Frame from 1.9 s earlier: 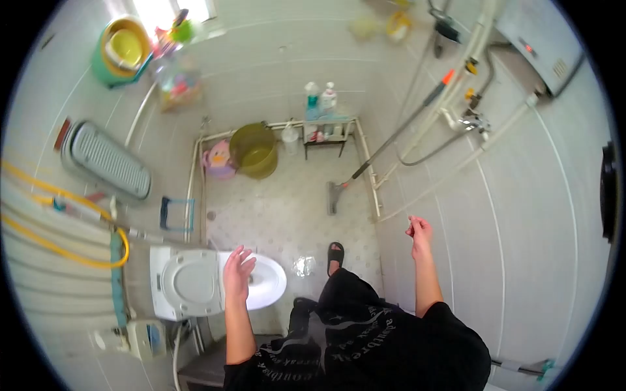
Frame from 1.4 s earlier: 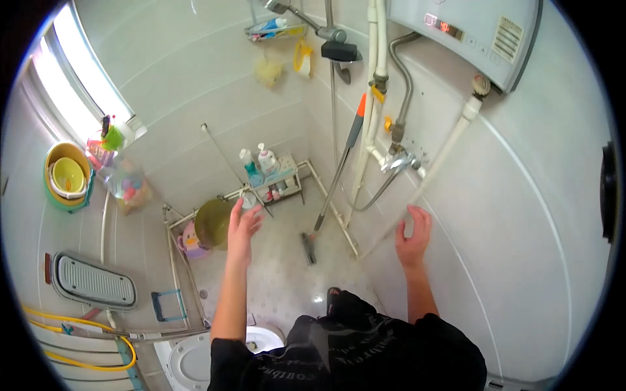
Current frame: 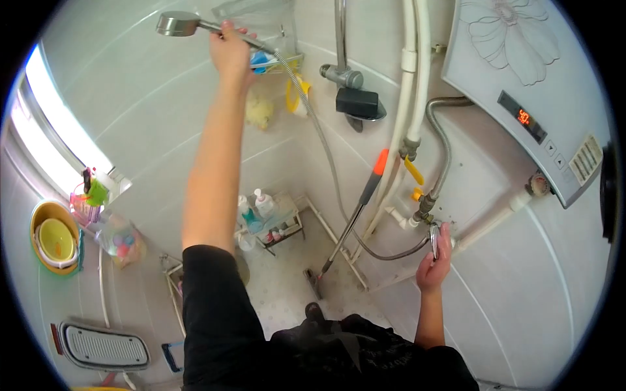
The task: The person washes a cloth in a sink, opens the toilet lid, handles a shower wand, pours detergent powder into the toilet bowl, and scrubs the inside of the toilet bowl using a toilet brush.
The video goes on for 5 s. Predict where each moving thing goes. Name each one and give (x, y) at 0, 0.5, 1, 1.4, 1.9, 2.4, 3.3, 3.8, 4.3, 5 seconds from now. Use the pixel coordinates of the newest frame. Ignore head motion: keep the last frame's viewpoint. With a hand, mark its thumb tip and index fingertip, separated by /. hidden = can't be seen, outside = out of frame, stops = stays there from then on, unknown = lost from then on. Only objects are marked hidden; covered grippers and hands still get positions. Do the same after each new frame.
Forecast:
chrome shower wand with hose: (202, 25) (170, 271) (188, 365) (191, 360) (162, 353) outside (156, 347) (161, 283) (173, 252) (177, 278)
floor squeegee with orange-tipped handle: (352, 221) (352, 221) (352, 221) (357, 221) (307, 310) (263, 312) (331, 216) (319, 178) (313, 153) (313, 163)
chrome faucet lever: (434, 241) (443, 244) (450, 243) stops
left hand: (228, 21)/(233, 25) (169, 273)/(186, 274) (190, 363)/(203, 359) (194, 355)/(198, 348) (164, 341)/(169, 329) outside (153, 350)/(160, 344) (159, 290)/(168, 284) (174, 260)/(183, 255) (180, 286)/(189, 282)
right hand: (433, 250)/(439, 234) (408, 278)/(446, 261) (394, 291)/(420, 275) (349, 222)/(364, 210) (285, 341)/(283, 335) (250, 350)/(248, 339) (309, 199)/(313, 209) (295, 150)/(298, 158) (292, 124)/(295, 131) (319, 200)/(318, 198)

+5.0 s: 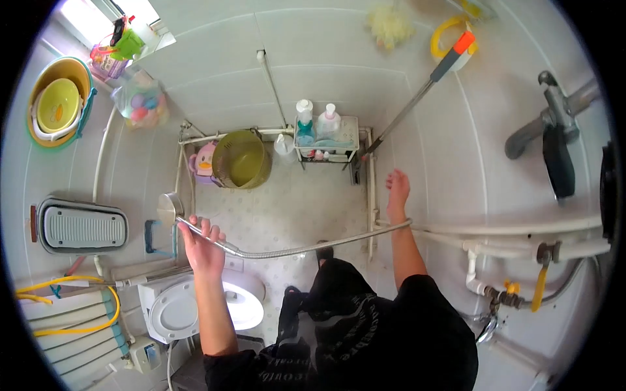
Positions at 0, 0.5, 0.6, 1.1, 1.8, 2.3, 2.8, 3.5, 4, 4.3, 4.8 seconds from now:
chrome shower wand with hose: (179, 218) (187, 290) (201, 305) (254, 346) (227, 359) outside (205, 389) (213, 357) (222, 340) (234, 335) (251, 338)
left hand: (180, 223)/(195, 221) (187, 293)/(203, 301) (200, 308)/(217, 317) (250, 349)/(262, 354) (228, 362)/(241, 364) outside (205, 390)/(215, 390) (212, 359)/(220, 358) (221, 343)/(232, 345) (233, 337)/(243, 342) (249, 339)/(255, 343)
right hand: (395, 173)/(395, 169) (356, 306)/(357, 300) (355, 319)/(357, 312) (405, 353)/(416, 342) (414, 381)/(440, 365) (282, 386)/(275, 375) (280, 359)/(271, 350) (267, 346)/(276, 344) (285, 333)/(295, 329) (285, 332)/(293, 327) (283, 335)/(287, 331)

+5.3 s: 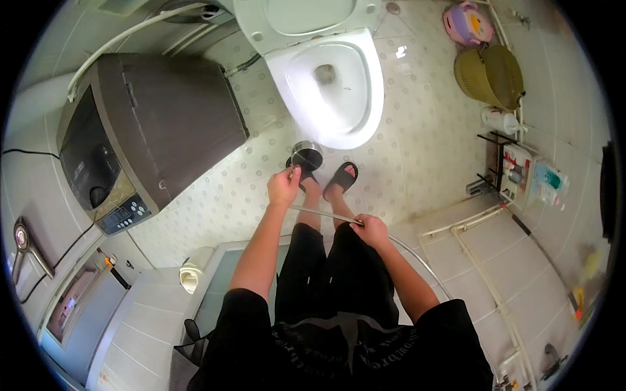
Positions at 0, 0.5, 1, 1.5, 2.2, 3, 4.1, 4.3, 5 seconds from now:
chrome shower wand with hose: (298, 165) (246, 136) (196, 109) (176, 82) (176, 28) (319, 81) (227, 105) (211, 89) outside
white toilet seat: (306, 14) (306, 14) (306, 14) outside (319, 44) (321, 73) (328, 55) (325, 43) outside
white toilet lid: (306, 10) (306, 10) (306, 10) (306, 10) (306, 10) (306, 10) (306, 10) (306, 10) outside
left hand: (298, 168)/(295, 176) (240, 138)/(256, 154) (190, 113)/(213, 121) (169, 85)/(193, 95) (167, 34)/(189, 63) (312, 82)/(296, 121) (212, 111)/(234, 135) (192, 97)/(224, 122) outside/(141, 2)
right hand: (353, 225)/(357, 221) (351, 213)/(356, 209) (337, 197)/(341, 182) outside (324, 32)/(322, 24) (353, 110)/(364, 96) (340, 56)/(346, 41) (340, 38)/(348, 28) outside

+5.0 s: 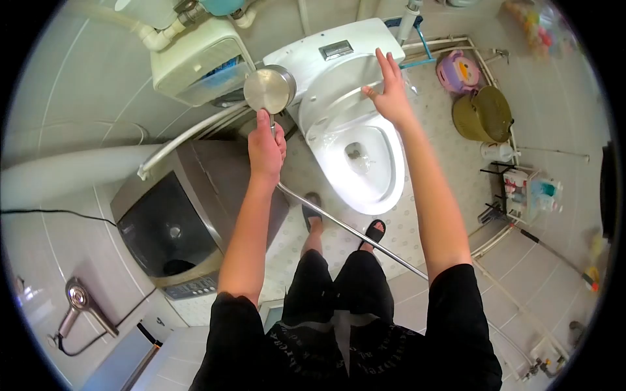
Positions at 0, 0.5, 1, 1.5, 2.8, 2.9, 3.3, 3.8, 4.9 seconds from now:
chrome shower wand with hose: (271, 109) (264, 75) (328, 55) (374, 100) (240, 129) (236, 128) (241, 149) (273, 176) (339, 201)
white toilet seat: (347, 96) (342, 107) (368, 147) hidden (356, 146) (353, 139) (348, 113) (342, 99) (336, 92)
white toilet lid: (345, 84) (343, 102) (367, 143) (374, 165) (359, 139) (358, 133) (349, 109) (342, 95) (339, 92)
left hand: (258, 111)/(277, 140) (252, 75)/(269, 104) (322, 53)/(324, 86) (377, 103)/(357, 122) (233, 131)/(253, 146) (229, 130)/(250, 144) (235, 151)/(256, 163) (267, 177)/(285, 186) (333, 200)/(346, 215)
right hand: (365, 84)/(377, 50) (354, 90)/(360, 81) (388, 170)/(413, 158) (392, 205)/(398, 199) (384, 149)/(390, 164) (378, 134)/(388, 152) (351, 81)/(369, 99) (338, 60)/(354, 75) (379, 260)/(383, 254)

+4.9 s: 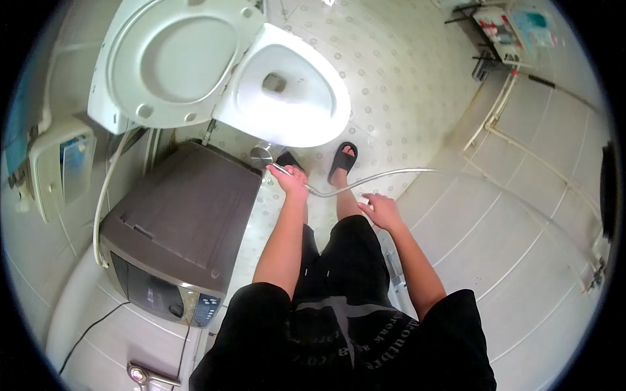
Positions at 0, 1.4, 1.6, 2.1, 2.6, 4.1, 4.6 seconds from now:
chrome shower wand with hose: (271, 163) (392, 64) (387, 62) (375, 20) outside (267, 167) (349, 95)
left hand: (265, 166)/(289, 174) (393, 66)/(392, 87) (391, 64)/(381, 83) (383, 21)/(363, 36) outside (260, 175)/(301, 181) (345, 98)/(369, 125)
right hand: (360, 207)/(366, 193) (446, 161)/(451, 144) (451, 150)/(454, 134) (448, 115)/(450, 113) (456, 85)/(455, 85) (525, 125)/(523, 117) (526, 137)/(527, 130)

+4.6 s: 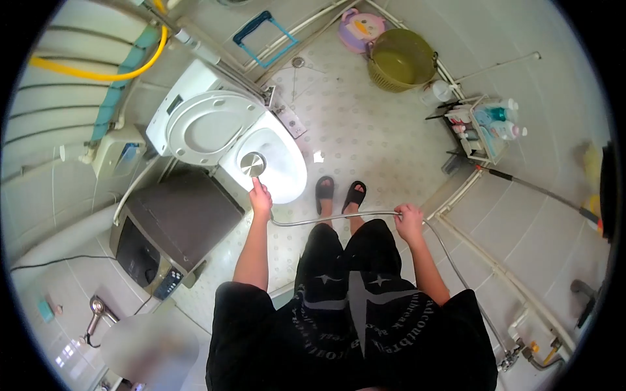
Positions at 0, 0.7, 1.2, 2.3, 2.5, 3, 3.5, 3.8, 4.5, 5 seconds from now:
chrome shower wand with hose: (256, 176) (408, 121) (510, 174) (569, 228) (578, 228) hidden hidden hidden hidden hidden
chrome faucet lever: (508, 361) (508, 361) (518, 348) (507, 349) (507, 349) (507, 349) (507, 349) (507, 349) (507, 349) hidden
left hand: (253, 177)/(263, 191) (408, 120)/(393, 141) (517, 179)/(498, 187) (572, 251)/(564, 250) (579, 251)/(574, 247) unknown
right hand: (397, 216)/(398, 211) (501, 264)/(518, 260) (535, 344)/(544, 355) (507, 296)/(521, 292) (530, 277)/(542, 274) (569, 246)/(572, 254) (572, 243)/(572, 243) (562, 243)/(561, 243) (525, 235)/(532, 243) (472, 214)/(479, 204)

